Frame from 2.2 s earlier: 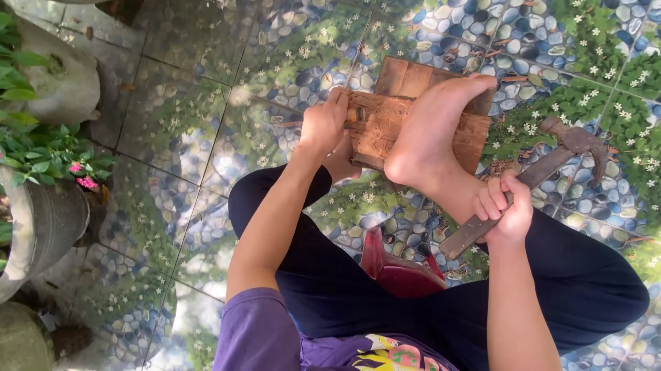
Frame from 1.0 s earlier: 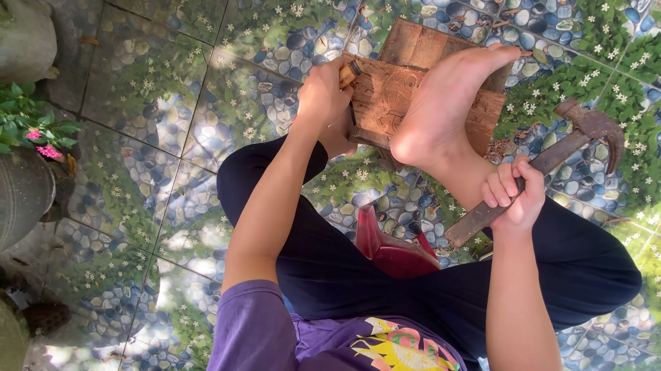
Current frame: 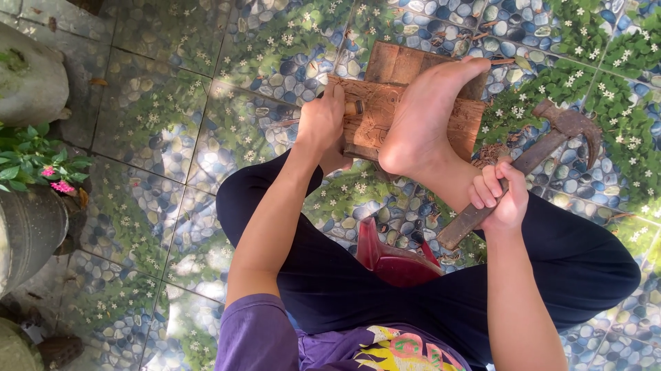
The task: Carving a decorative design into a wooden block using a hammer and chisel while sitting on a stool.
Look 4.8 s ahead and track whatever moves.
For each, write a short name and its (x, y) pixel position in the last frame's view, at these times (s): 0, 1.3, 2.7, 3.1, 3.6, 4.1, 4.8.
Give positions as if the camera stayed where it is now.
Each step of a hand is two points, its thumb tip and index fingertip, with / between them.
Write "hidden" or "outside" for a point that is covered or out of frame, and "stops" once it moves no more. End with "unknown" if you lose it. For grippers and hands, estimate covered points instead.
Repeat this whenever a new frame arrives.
claw hammer: (532, 159) (530, 160) (524, 160) (524, 161) (525, 162) (472, 218) (465, 223)
wooden-handled chisel: (318, 115) (321, 110) (316, 86) (403, 142) stops
left hand: (332, 115)/(335, 103) (351, 109)/(334, 106) (337, 75)/(329, 69) (457, 154)/(419, 153) (425, 149)/(422, 150) (424, 151)/(420, 150) (428, 154)/(425, 147)
right hand: (503, 166)/(503, 176) (503, 163)/(505, 176) (504, 163)/(502, 175) (505, 161)/(502, 174) (506, 163)/(504, 176) (438, 231)/(435, 246) (422, 224)/(425, 254)

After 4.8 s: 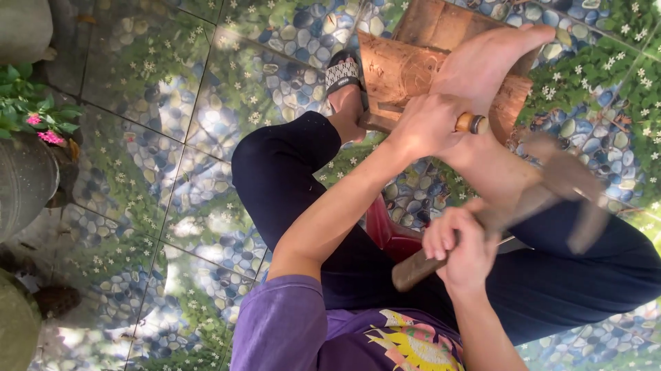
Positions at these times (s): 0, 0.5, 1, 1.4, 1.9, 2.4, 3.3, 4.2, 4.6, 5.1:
claw hammer: (504, 215) (521, 216) (543, 229) (499, 202) (489, 207) (506, 202) (506, 199) (461, 216) (606, 304) (522, 228)
wooden-handled chisel: (431, 115) (426, 118) (428, 116) (425, 115) (422, 119) (418, 116) (418, 118) (413, 132) stops
left hand: (460, 133)/(458, 125) (456, 131)/(446, 127) (457, 130)/(447, 126) (455, 131)/(447, 125) (451, 134)/(449, 124) (446, 133)/(445, 121) (448, 126)/(445, 120) (444, 138)/(431, 141) (445, 136)/(432, 137) (445, 130)/(432, 135)
right hand: (453, 212)/(453, 243) (480, 212)/(479, 237) (488, 220)/(482, 241) (457, 210)/(461, 232) (454, 201)/(454, 227) (460, 208)/(467, 233) (472, 197)/(470, 232) (430, 224)/(434, 232) (521, 256)/(514, 265) (471, 220)/(476, 259)

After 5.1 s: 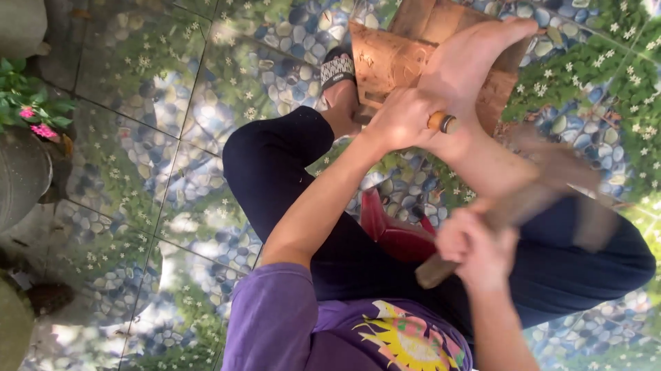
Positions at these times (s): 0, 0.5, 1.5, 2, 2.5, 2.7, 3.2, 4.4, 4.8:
claw hammer: (511, 211) (484, 204) (591, 175) (611, 186) (609, 184) (609, 183) (611, 181) (652, 227) (615, 130)
wooden-handled chisel: (405, 120) (405, 115) (332, 66) (314, 97) (320, 96) (321, 91) (331, 100) (352, 52) (365, 74)
carved wooden board: (429, 80) (429, 80) (429, 80) (429, 80) (429, 80) (429, 80) (429, 80) (435, 94) (429, 85)
left hand: (437, 120)/(424, 125) (433, 124)/(424, 122) (351, 38)/(358, 61) (364, 95)/(329, 95) (358, 92)/(337, 96) (356, 83)/(341, 83) (350, 99)/(347, 92) (415, 76)/outside (391, 127)/(411, 36)
right hand: (462, 206)/(467, 244) (445, 204)/(444, 224) (574, 163)/(568, 179) (599, 176)/(593, 187) (599, 174)/(591, 185) (601, 173)/(593, 183) (601, 171)/(594, 181) outside/(654, 194) (597, 124)/(590, 140)

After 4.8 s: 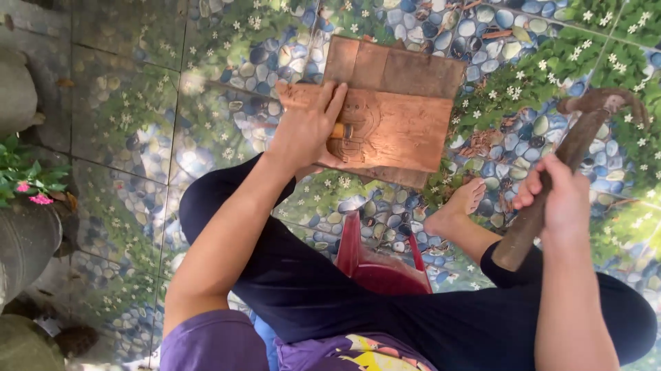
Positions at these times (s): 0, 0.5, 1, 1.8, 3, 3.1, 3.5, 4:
claw hammer: (563, 160) (520, 149) (481, 123) (465, 118) outside outside (548, 357) (542, 360)
wooden-handled chisel: (305, 128) (329, 149) (350, 175) (371, 152) (334, 119) (326, 111) (297, 95) (296, 88)
carved wooden board: (372, 128) (385, 92) (385, 126) (374, 122) (381, 132) stops
left hand: (342, 171)/(341, 86) (387, 153)/(361, 107) (385, 180)/(376, 140) (401, 153)/(411, 111) (381, 109)/(346, 125) (371, 104)/(359, 81) (338, 79)/(319, 97) (335, 66)/(315, 89)
right hand: (544, 154)/(539, 171) (500, 145)/(496, 162) (453, 129)/(448, 131) (440, 124)/(438, 126) outside outside (525, 349)/(514, 355) (513, 354)/(503, 358)

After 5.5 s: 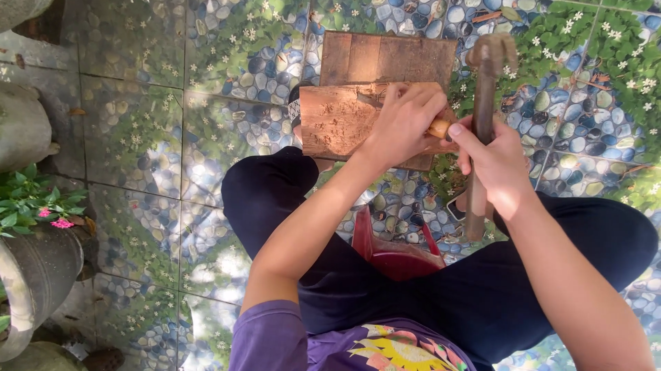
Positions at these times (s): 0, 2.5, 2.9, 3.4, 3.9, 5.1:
claw hammer: (482, 126) (479, 112) (483, 121) (487, 128) (508, 140) (539, 253)
wooden-handled chisel: (408, 115) (407, 107) (411, 114) (414, 114) (427, 108) (407, 116)
carved wooden board: (374, 121) (341, 99) (371, 117) (377, 125) stops
left hand: (448, 146)/(437, 117) (266, 251)/(251, 224) (347, 155)/(296, 93) (385, 134)/(330, 69) (444, 122)/(444, 115) (463, 133)/(439, 124)
right hand: (451, 127)/(457, 132) (456, 113)/(459, 115) (458, 125)/(461, 129) (458, 134)/(463, 135) (481, 142)/(484, 144) (496, 262)/(498, 262)

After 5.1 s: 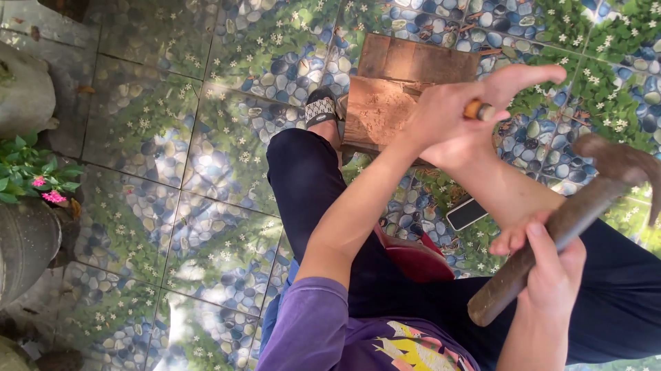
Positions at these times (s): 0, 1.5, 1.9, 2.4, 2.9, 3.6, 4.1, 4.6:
claw hammer: (573, 214) (526, 181) (604, 193) (496, 159) (512, 170) (508, 171) (619, 231) (552, 127)
left hand: (501, 118)/(478, 111) (487, 119)/(469, 108) (488, 116)/(469, 106) (476, 105)/(468, 102) (470, 93)/(467, 104) (469, 94)/(465, 101) stops
right hand: (534, 224)/(533, 227) (498, 186)/(496, 202) (556, 191)/(547, 218) (483, 165)/(483, 201) (481, 171)/(482, 191) (476, 173)/(477, 197) (612, 209)/(594, 229) (530, 117)/(523, 136)

